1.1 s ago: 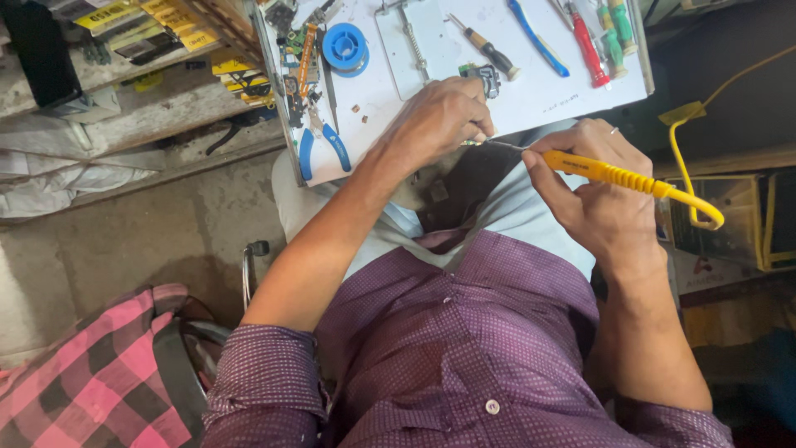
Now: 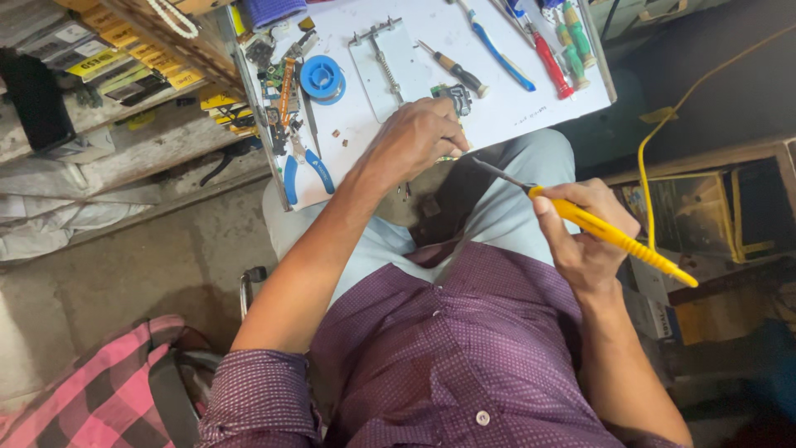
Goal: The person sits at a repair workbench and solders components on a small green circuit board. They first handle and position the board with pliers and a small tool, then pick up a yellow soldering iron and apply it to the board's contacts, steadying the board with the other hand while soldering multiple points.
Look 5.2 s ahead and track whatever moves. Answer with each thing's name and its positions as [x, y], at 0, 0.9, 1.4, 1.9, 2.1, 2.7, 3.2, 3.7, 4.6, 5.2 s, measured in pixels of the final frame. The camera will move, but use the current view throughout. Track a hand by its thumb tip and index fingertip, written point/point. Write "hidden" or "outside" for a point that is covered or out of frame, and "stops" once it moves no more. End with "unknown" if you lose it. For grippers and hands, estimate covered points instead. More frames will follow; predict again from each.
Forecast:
yellow soldering iron: [582, 219] [563, 210] [561, 209] [594, 225] [593, 224] [597, 223] [618, 187] [596, 167] [637, 163] [678, 133]
left hand: [457, 153]/[461, 146] [455, 152]/[462, 146] [452, 154]/[458, 148] [449, 155]/[456, 149] [449, 157]/[454, 150] [455, 151]/[461, 145] [436, 167]/[434, 153] [435, 251]/[437, 234] [442, 246]/[447, 249] [433, 252]/[425, 233]
right hand: [539, 197]/[551, 193] [514, 190]/[526, 185] [512, 185]/[526, 182] [555, 196]/[570, 195] [553, 196]/[568, 194] [557, 196]/[571, 194] [597, 179]/[616, 168] [589, 163]/[611, 157] [639, 171]/[655, 155] [700, 142]/[701, 134]

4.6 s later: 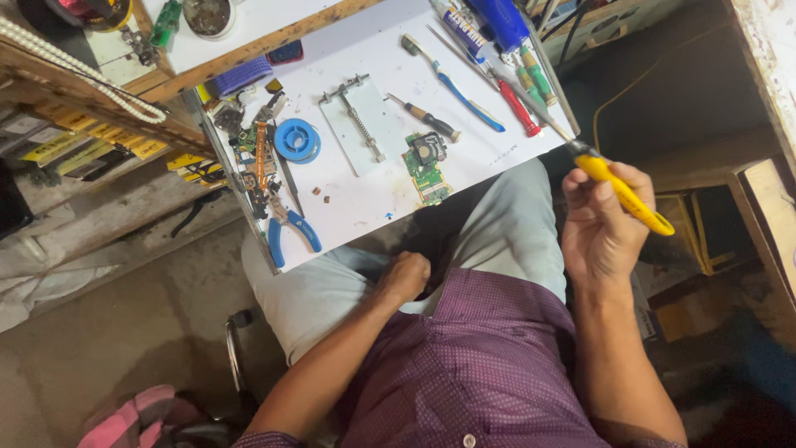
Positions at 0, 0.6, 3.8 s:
yellow soldering iron: [604, 177] [637, 147] hidden
left hand: [429, 268]/[434, 269] [421, 275]/[410, 257] unknown
right hand: [608, 185]/[619, 168] [658, 154]/[658, 145] outside

